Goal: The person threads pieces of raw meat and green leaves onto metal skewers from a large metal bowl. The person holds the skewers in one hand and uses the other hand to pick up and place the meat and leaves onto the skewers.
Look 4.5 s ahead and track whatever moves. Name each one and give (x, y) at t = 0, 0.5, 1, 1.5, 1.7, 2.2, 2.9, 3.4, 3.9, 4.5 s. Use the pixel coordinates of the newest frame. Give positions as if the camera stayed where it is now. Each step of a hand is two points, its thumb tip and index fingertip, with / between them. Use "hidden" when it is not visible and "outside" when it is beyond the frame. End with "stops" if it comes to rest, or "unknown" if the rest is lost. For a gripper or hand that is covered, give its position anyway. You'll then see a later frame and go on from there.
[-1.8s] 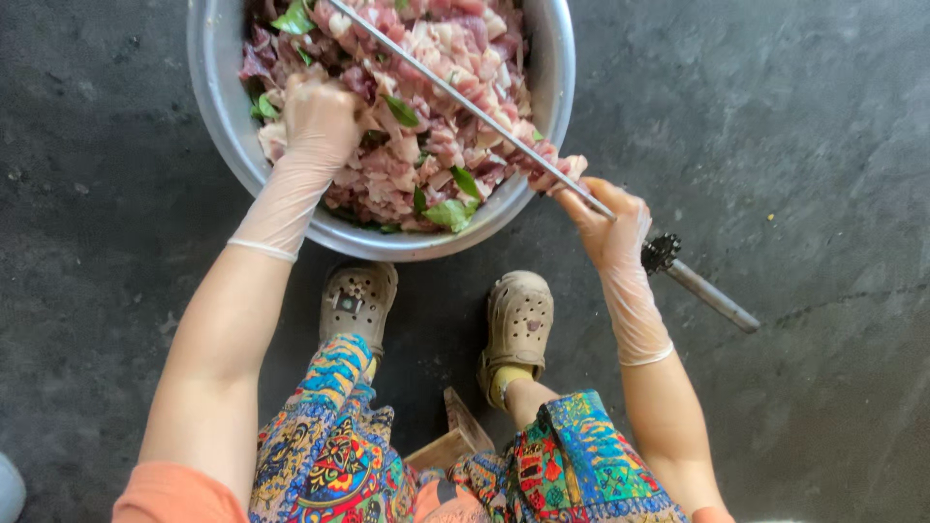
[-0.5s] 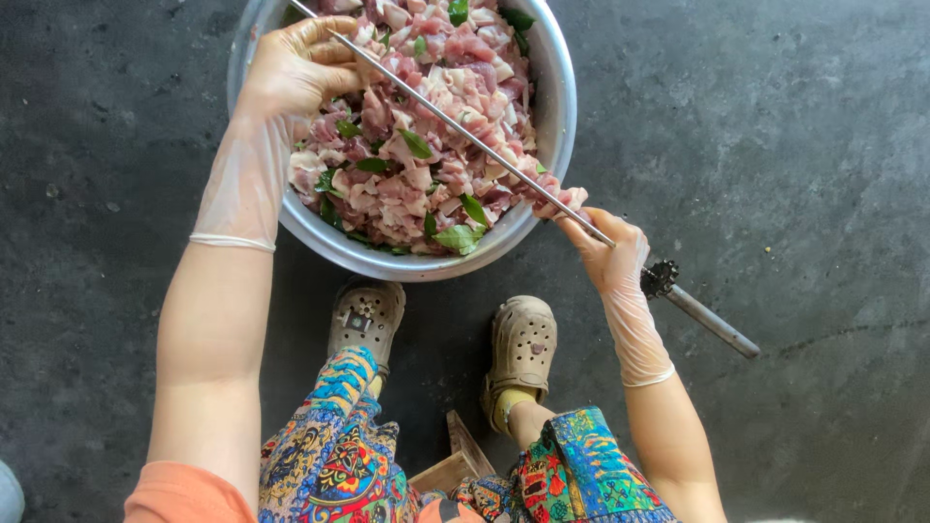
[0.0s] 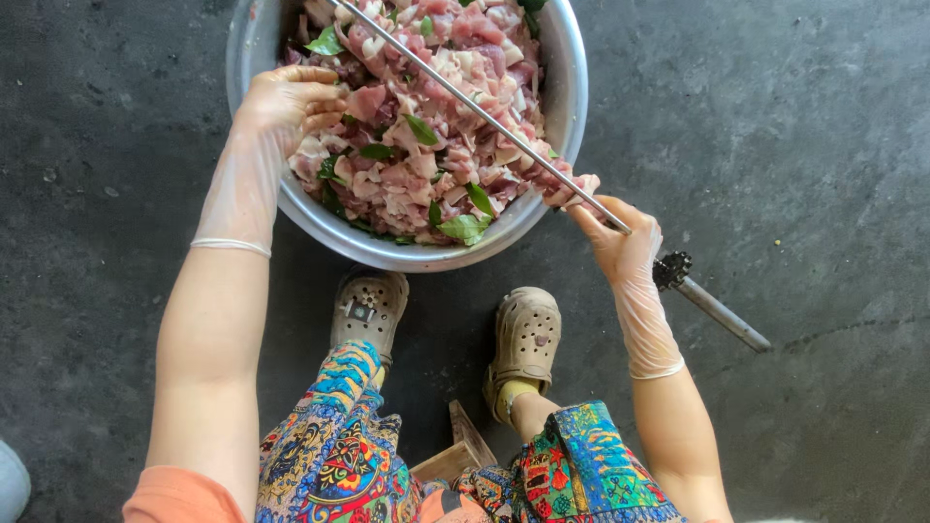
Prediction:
long metal skewer with gear handle: (482, 115) (477, 111) (472, 113) (479, 135) (459, 137) (467, 150) (473, 138) (478, 134) (476, 132) (478, 125)
pink chunk of raw meat: hidden hidden (315, 6) outside outside (316, 27) (402, 80) (410, 78) (412, 80) (412, 72)
small pale fatty meat piece: hidden hidden hidden hidden hidden hidden (330, 20) (387, 62) (370, 56) (347, 23)
left hand: (333, 90)/(334, 74) (361, 87)/(363, 94) (316, 13)/outside (303, 1)/outside outside (298, 5)/(312, 8) (311, 17)/(311, 3) (393, 69)/(405, 62) (347, 46)/(355, 42) (329, 2)/(339, 2)
right hand: (574, 207)/(589, 198) (574, 208)/(592, 198) (569, 209)/(586, 201) (553, 210)/(568, 207) (540, 209)/(558, 210) (548, 215)/(568, 211) (558, 216)/(577, 207) (565, 215)/(584, 205) stops

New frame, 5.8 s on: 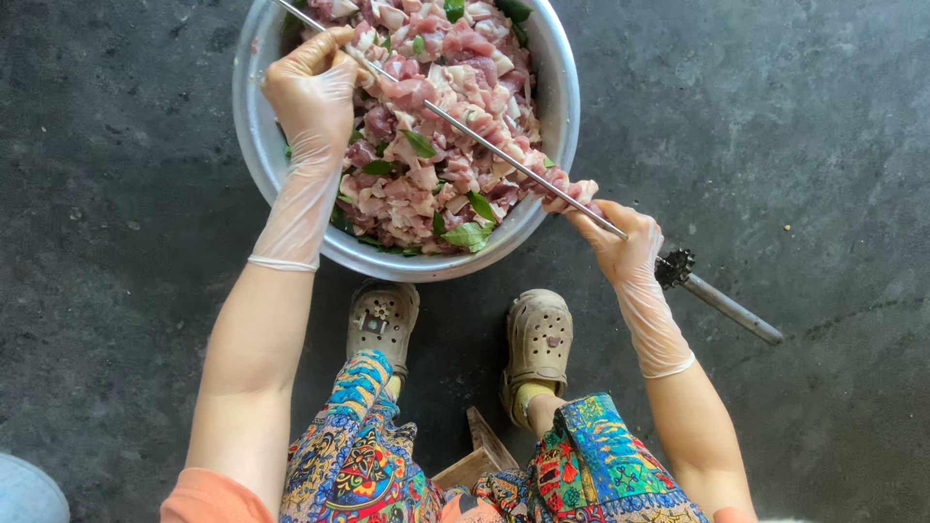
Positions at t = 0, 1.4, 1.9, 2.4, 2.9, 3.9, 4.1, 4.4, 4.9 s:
long metal skewer with gear handle: (480, 139) (475, 124) (472, 139) (477, 137) (476, 137) (464, 138) (459, 144) (460, 146) (469, 140)
pink chunk of raw meat: (411, 94) (406, 79) (402, 91) (413, 91) (413, 93) (397, 89) (391, 94) (394, 99) (402, 94)
small pale fatty meat piece: (363, 65) (386, 67) (382, 82) (392, 84) (394, 85) (377, 79) (369, 85) (373, 91) (383, 85)
dark red strip of raw meat: hidden hidden (339, 131) (301, 86) (295, 36) (298, 17) (308, 38) (334, 60) (360, 77)
green leaf: hidden hidden (322, 146) (292, 54) hidden hidden hidden hidden hidden
left hand: (351, 55)/(350, 28) (374, 118)/(363, 104) (321, 154)/(321, 137) (296, 60)/(298, 45) (306, 26)/(317, 23) (298, 4)/(308, 11) (309, 16)/(320, 13) (338, 51)/(347, 44) (356, 130)/(356, 119)
right hand: (571, 214)/(589, 206) (560, 209)/(576, 200) (560, 213)/(578, 204) (565, 213)/(582, 204) (565, 213)/(582, 206) (555, 213)/(573, 205) (549, 214)/(570, 216) (551, 213)/(572, 209) (556, 211)/(575, 204)

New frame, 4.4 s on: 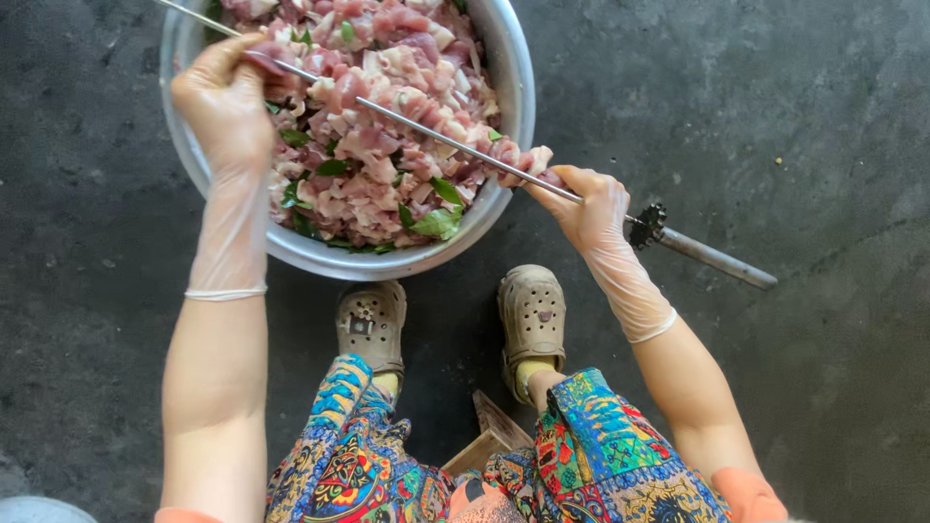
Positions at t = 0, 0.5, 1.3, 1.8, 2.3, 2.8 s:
dark red strip of raw meat: (270, 61) (307, 74) (313, 68) (311, 68) (307, 60) hidden
pale strip of raw meat: hidden hidden (252, 67) (238, 20) (270, 111) (277, 57)
left hand: (273, 51)/(281, 42) (313, 131)/(312, 119) (241, 37)/(246, 29) outside (244, 134)/(250, 120) (262, 78)/(256, 39)

